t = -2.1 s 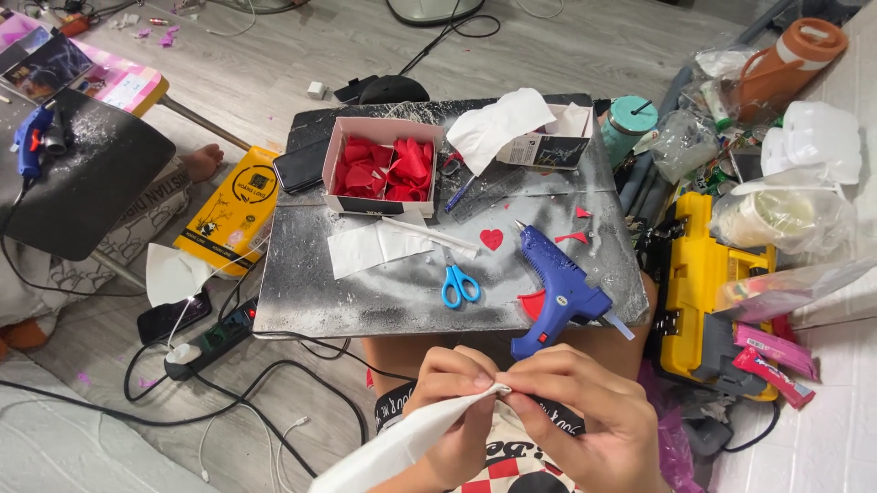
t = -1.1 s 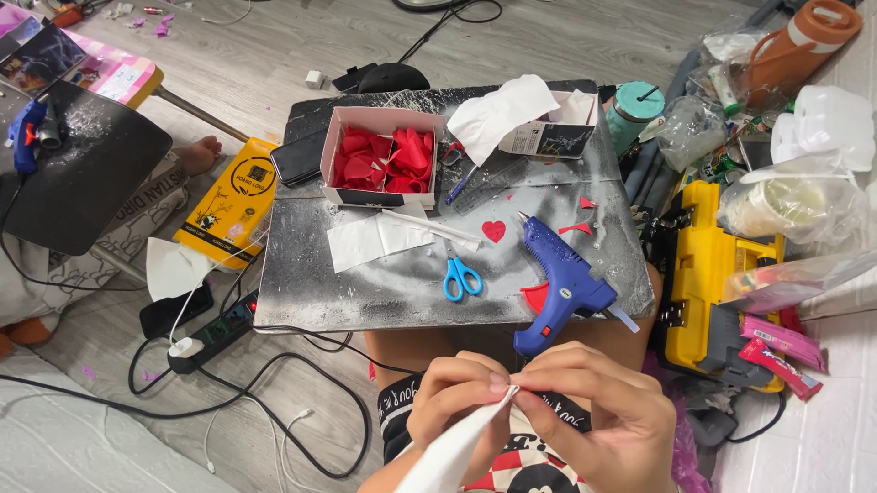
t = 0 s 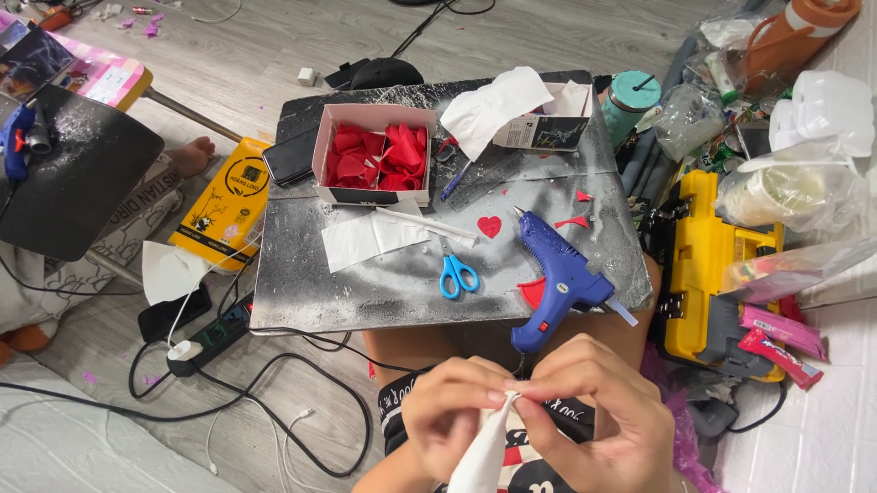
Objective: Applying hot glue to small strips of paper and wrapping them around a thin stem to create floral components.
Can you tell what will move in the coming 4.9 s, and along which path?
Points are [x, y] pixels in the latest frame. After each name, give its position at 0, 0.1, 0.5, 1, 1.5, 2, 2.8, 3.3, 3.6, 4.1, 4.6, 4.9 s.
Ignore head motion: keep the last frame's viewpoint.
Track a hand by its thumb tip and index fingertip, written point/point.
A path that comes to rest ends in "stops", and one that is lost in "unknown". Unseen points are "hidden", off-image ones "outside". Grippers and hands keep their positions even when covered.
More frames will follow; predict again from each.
white tissue paper strip: [482, 452] [464, 453] [512, 458] [532, 463] [533, 448] [527, 447] [548, 438] [549, 445] [534, 435] [517, 404] [505, 328] [531, 326]
left hand: [476, 413]/[498, 402] [469, 394]/[485, 394] [494, 412]/[490, 392] [497, 428]/[497, 410] [496, 431]/[491, 410] [494, 437]/[496, 429] [493, 436]/[489, 418] [489, 436]/[484, 427] [484, 434]/[477, 420] [484, 415]/[474, 403] [521, 336]/[531, 314] [517, 311]/[518, 296]
right hand: [521, 410]/[528, 398] [512, 412]/[514, 401] [508, 419]/[513, 403] [509, 425]/[517, 408] [504, 450]/[515, 425] [518, 453]/[523, 430] [511, 430]/[520, 419] [506, 440]/[519, 428] [498, 429]/[512, 420] [490, 417]/[497, 372] [503, 391]/[534, 295] [511, 339]/[515, 290]

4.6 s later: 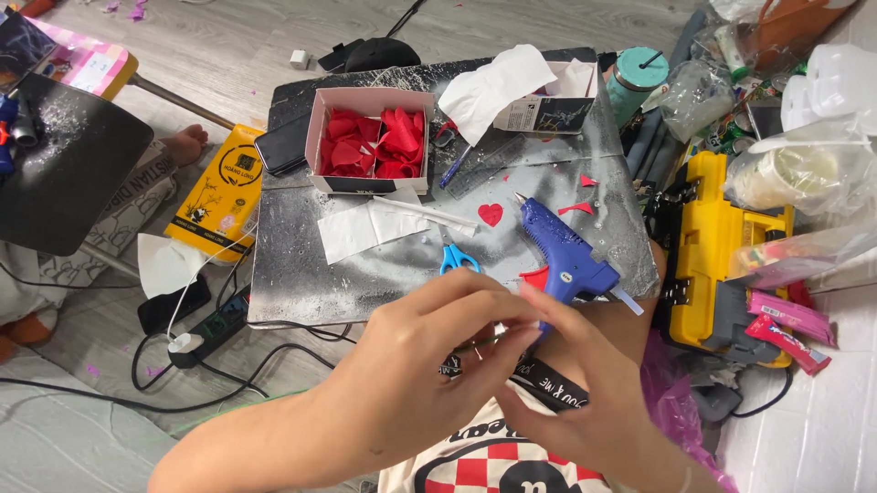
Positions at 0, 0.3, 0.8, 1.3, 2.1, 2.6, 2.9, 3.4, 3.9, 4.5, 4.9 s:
white tissue paper strip: [504, 333] [533, 331] [504, 315] [503, 348] [528, 374] [514, 379] [512, 390] [553, 422] [544, 412] [533, 431] [517, 416]
left hand: [522, 346]/[532, 323] [517, 319]/[518, 303] [474, 289]/[477, 273] [458, 317]/[464, 308] [473, 411]/[477, 398] [497, 385]/[504, 368] [480, 383]/[488, 370] [501, 420]/[498, 410] [500, 407]/[497, 395] [497, 444]/[493, 431] [496, 417]/[501, 410]
right hand: [504, 395]/[536, 295] [511, 340]/[515, 290] [515, 374]/[498, 344] [534, 434]/[502, 401] [577, 419]/[554, 390] [526, 390]/[522, 370] [515, 415]/[514, 388] [511, 427]/[529, 414] [514, 406]/[524, 403] [501, 441]/[521, 433] [507, 419]/[525, 418]

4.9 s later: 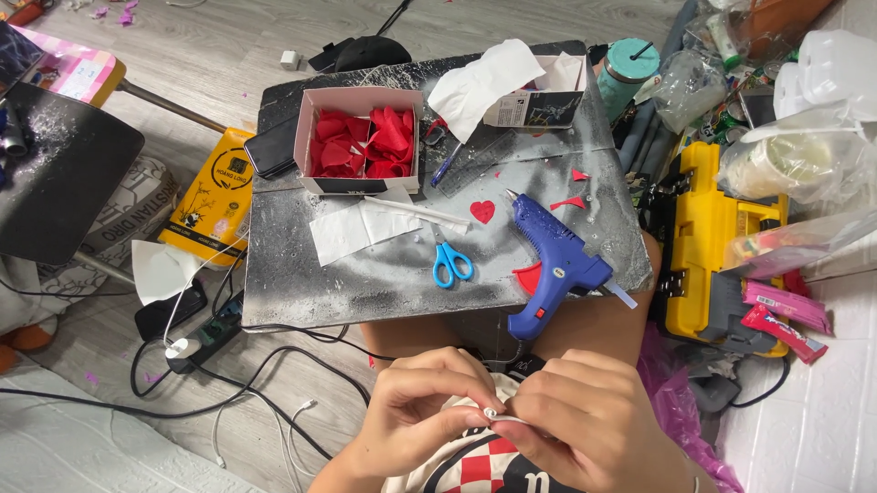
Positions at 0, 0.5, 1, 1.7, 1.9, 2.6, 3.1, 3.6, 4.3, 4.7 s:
white tissue paper strip: [507, 418] [497, 415] [501, 406] [479, 411] [480, 402] [478, 401] [475, 398] [478, 404] [482, 397] [479, 352]
left hand: [486, 419]/[491, 411] [481, 418]/[485, 407] [484, 415]/[476, 401] [471, 421]/[465, 402] [469, 414]/[471, 398] [468, 408]/[465, 399] [464, 406]/[459, 391] [471, 425]/[462, 405] [455, 396]/[451, 384] [430, 358]/[424, 338]
right hand: [496, 421]/[515, 420] [496, 414]/[509, 419] [492, 409]/[506, 417] [483, 416]/[498, 428] [483, 410]/[499, 426] [480, 404]/[494, 416] [472, 401]/[492, 419] [478, 412]/[491, 417] [471, 416]/[478, 402] [493, 371]/[516, 349]

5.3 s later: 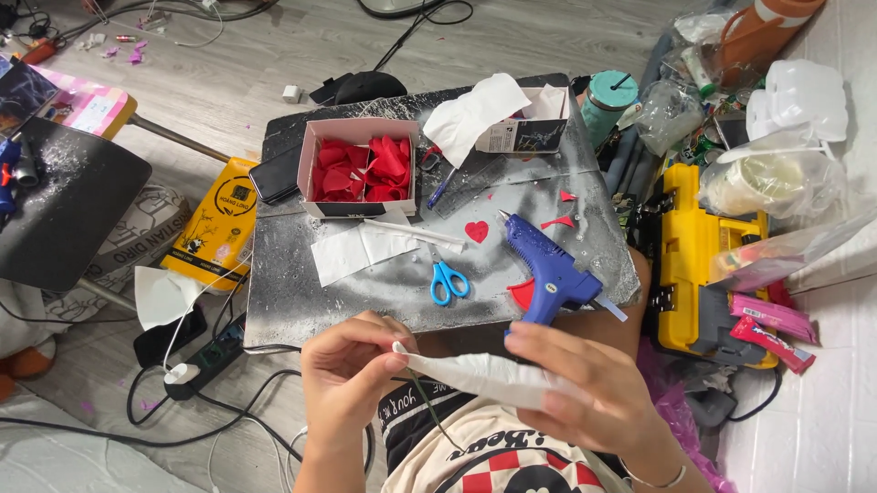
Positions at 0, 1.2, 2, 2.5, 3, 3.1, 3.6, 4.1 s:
white tissue paper strip: [486, 377] [475, 377] [491, 395] [513, 421] [503, 398] [496, 376] [485, 381] [478, 398]
thin green stem: [430, 408] [424, 413] [422, 435] [423, 437] [425, 433] [431, 430] [423, 415] [406, 423]
left hand: [403, 363]/[393, 345] [402, 372]/[394, 357] [419, 409]/[415, 393] [429, 416]/[420, 393] [426, 412]/[417, 395] [433, 407]/[431, 389] [423, 392]/[420, 371] [396, 398]/[396, 402]
right hand: [516, 412]/[534, 396] [542, 402]/[543, 387] [563, 419]/[561, 396] [608, 471]/[594, 443] [593, 411]/[577, 395] [568, 373]/[564, 351] [550, 397]/[556, 372] [549, 422]/[545, 402]

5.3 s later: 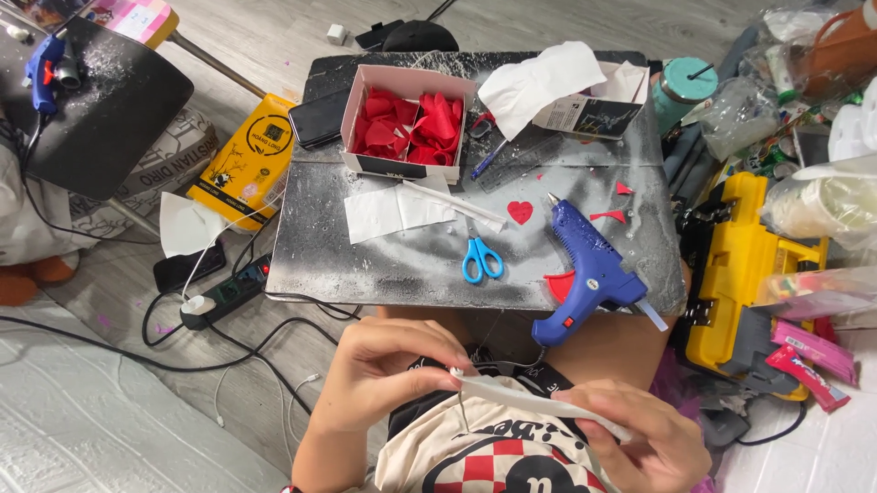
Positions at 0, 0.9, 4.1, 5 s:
white tissue paper strip: [534, 404] [437, 461] [414, 460] [434, 464]
blue hot glue gun: [593, 271] [589, 275] [551, 449] [591, 258]
left hand: [455, 391]/[459, 372] [414, 438]/[411, 437] [396, 436]/[398, 421] [417, 453]/[415, 436]
right hand: [579, 429]/[596, 401] [562, 325]/[549, 312] [559, 468]/[537, 460] [595, 292]/[578, 287]

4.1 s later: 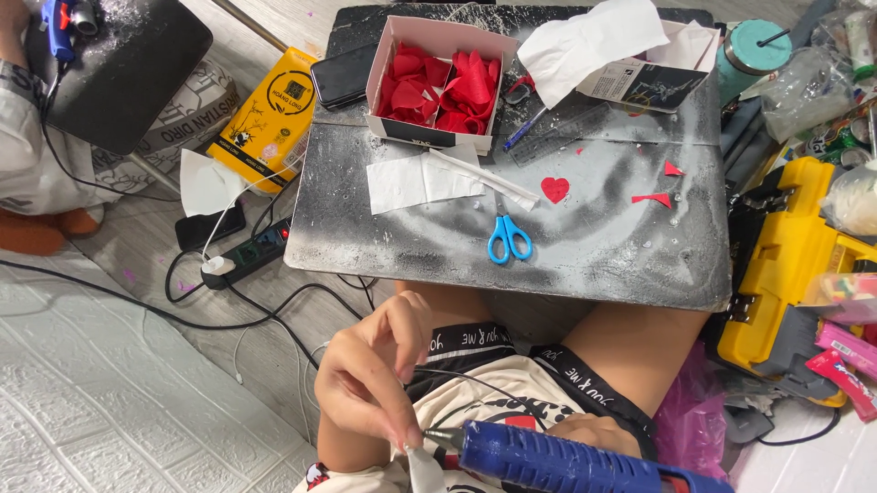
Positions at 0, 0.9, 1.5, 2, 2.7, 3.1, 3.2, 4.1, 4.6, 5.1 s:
white tissue paper strip: [426, 472] [448, 481] [451, 477] [441, 471] [441, 472] [437, 472] [437, 472] [445, 476] [462, 478] [524, 486]
blue hot glue gun: [575, 463] [639, 252] [649, 255] [670, 265] stops
left hand: [408, 443]/[411, 428] [430, 467]/[429, 448] [430, 463]/[425, 442] [425, 462]/[421, 444] [424, 459]/[418, 439] [418, 458]/[415, 442] [420, 458]/[417, 442] [424, 461]/[422, 442] [439, 450]/[438, 435] [480, 466]/[478, 447]
right hand: [578, 472]/[554, 459] [634, 285]/[615, 277] [640, 277]/[654, 309] [595, 205]/[567, 187] [601, 206]/[581, 186] [597, 211]/[595, 216] [600, 209]/[594, 210] [605, 230]/[585, 197] [567, 294]/[568, 278] outside/[567, 477]

